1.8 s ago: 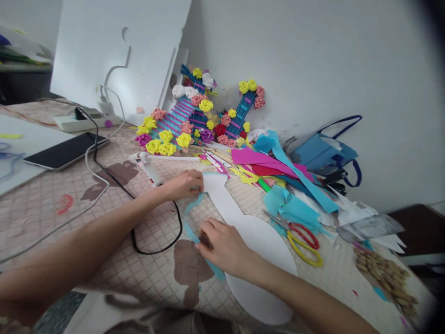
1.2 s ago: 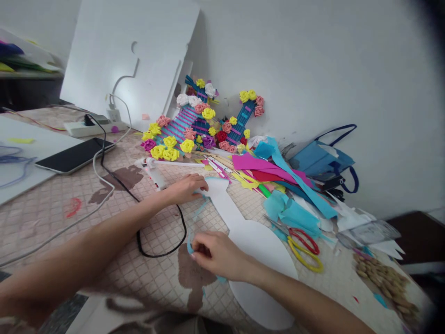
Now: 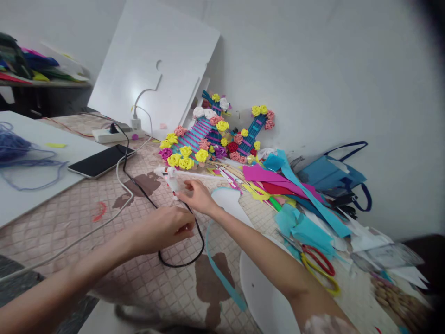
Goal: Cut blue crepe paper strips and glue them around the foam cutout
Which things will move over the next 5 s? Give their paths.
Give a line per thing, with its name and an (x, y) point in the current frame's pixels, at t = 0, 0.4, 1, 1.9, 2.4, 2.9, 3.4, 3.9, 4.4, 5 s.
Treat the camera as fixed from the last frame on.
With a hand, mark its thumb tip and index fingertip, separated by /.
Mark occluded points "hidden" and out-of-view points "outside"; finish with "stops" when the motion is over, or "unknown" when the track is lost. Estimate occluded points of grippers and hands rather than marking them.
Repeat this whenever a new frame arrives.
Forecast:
white hot glue gun: (172, 177) (185, 167) (271, 193) (256, 208) (236, 221) (231, 222) (229, 222) (225, 224) stops
left hand: (189, 231)/(186, 236) (178, 242)/(177, 244) (216, 261)/(223, 274) (215, 208)/(219, 211) (210, 206)/(216, 209) stops
right hand: (176, 196)/(183, 186) (177, 178)/(180, 183) (260, 206)/(257, 210) (251, 220)/(251, 222) (244, 230)/(241, 226) (245, 230)/(241, 227) (244, 230)/(242, 229) (240, 233)/(239, 231) (240, 231)/(239, 231) (241, 235)/(243, 235)

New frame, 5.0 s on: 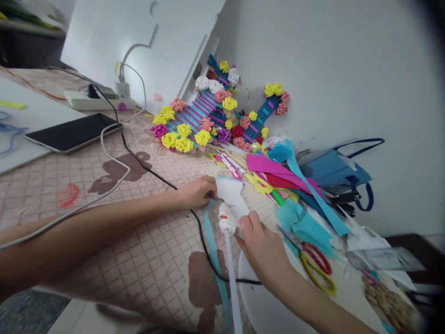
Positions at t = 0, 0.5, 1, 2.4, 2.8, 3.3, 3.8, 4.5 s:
white hot glue gun: (226, 219) (228, 223) (222, 218) (221, 223) (218, 223) (219, 222) (236, 229) (281, 237)
narrow blue crepe paper strip: (216, 260) (215, 261) (216, 261) (221, 270) (220, 265) (220, 266) (219, 264) (218, 263)
right hand: (241, 231)/(244, 233) (243, 238)/(246, 236) (238, 230)/(243, 229) (238, 236)/(233, 229) (237, 234)/(234, 230) (237, 235)/(236, 232) (247, 243)/(244, 242) (265, 245)/(258, 243)

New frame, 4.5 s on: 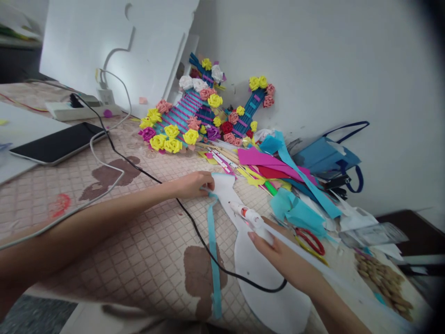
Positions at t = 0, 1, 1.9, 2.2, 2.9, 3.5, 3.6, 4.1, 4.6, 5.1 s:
white hot glue gun: (252, 219) (266, 194) stops
left hand: (206, 194)/(211, 191) (209, 193)/(212, 192) (206, 192)/(212, 191) (207, 193)/(212, 191) (209, 194)/(212, 190) (212, 194)/(213, 190) (212, 194)/(214, 190) (213, 194)/(213, 190) stops
right hand: (254, 232)/(248, 232) (262, 206)/(260, 204) (246, 202)/(245, 200) (219, 206)/(211, 208) (230, 206)/(224, 210) (230, 210)/(224, 212) (230, 210)/(225, 213) (229, 215)/(226, 220) (234, 214)/(228, 216) (237, 215)/(229, 216)

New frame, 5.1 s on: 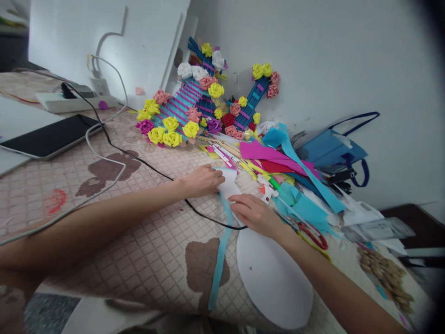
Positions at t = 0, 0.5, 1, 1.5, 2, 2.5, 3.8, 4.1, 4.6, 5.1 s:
narrow blue crepe paper strip: (221, 254) (220, 255) (218, 245) stops
white guitar-shaped foam cutout: (268, 264) (268, 264) (268, 264) (271, 260) (268, 258) (263, 253) stops
left hand: (217, 190)/(217, 185) (218, 191)/(217, 184) (211, 176)/(213, 180) (211, 188)/(224, 172) (213, 184)/(222, 170) (215, 170)/(214, 173) (211, 158)/(207, 167) (218, 169)/(213, 170) (225, 170)/(217, 174) (226, 170)/(218, 177)
right hand: (239, 210)/(231, 211) (249, 210)/(239, 208) (261, 211)/(252, 208) (281, 228)/(283, 223) (263, 192)/(272, 188) (264, 191)/(270, 190) (265, 191)/(269, 190) (271, 189)/(272, 188) (217, 173)/(222, 177) (240, 148)/(239, 164)

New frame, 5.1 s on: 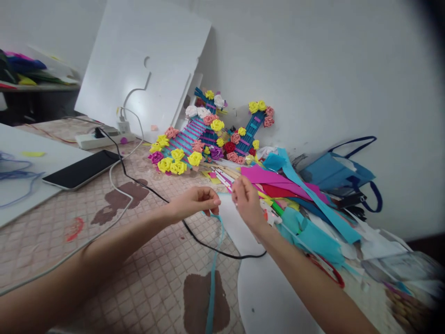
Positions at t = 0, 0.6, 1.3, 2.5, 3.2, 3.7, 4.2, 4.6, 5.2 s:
white guitar-shaped foam cutout: (269, 289) (269, 289) (269, 289) (273, 299) (274, 291) (258, 275) stops
left hand: (224, 202)/(217, 206) (198, 177)/(198, 177) (222, 202)/(222, 192) (239, 239)/(249, 231) (231, 238)/(250, 232) (215, 232)/(234, 224) (222, 227)/(236, 214) (197, 210)/(210, 203) (198, 213)/(210, 205)
right hand: (236, 180)/(236, 194) (222, 218)/(219, 228) (291, 247)/(290, 253) (298, 253)/(300, 254) (296, 252)/(297, 253) (298, 254)/(299, 254) (284, 237)/(284, 235) (271, 217)/(274, 220) (264, 215)/(272, 215)

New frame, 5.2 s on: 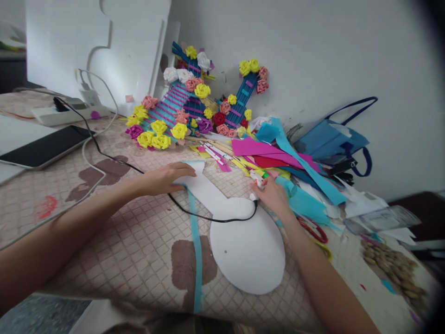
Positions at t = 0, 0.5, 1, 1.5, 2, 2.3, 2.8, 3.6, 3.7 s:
red and yellow handled scissors: (310, 231) (310, 231) (311, 235) (320, 235) (283, 187) (299, 196) (303, 203) (303, 208) (303, 208)
right hand: (254, 185)/(262, 185) (280, 192)/(283, 197) (303, 234)/(303, 226) (313, 235)/(318, 228) (274, 188)/(281, 184) (294, 191)/(302, 191) (302, 194)/(301, 196) (262, 184)/(264, 193) (262, 182)/(262, 189)

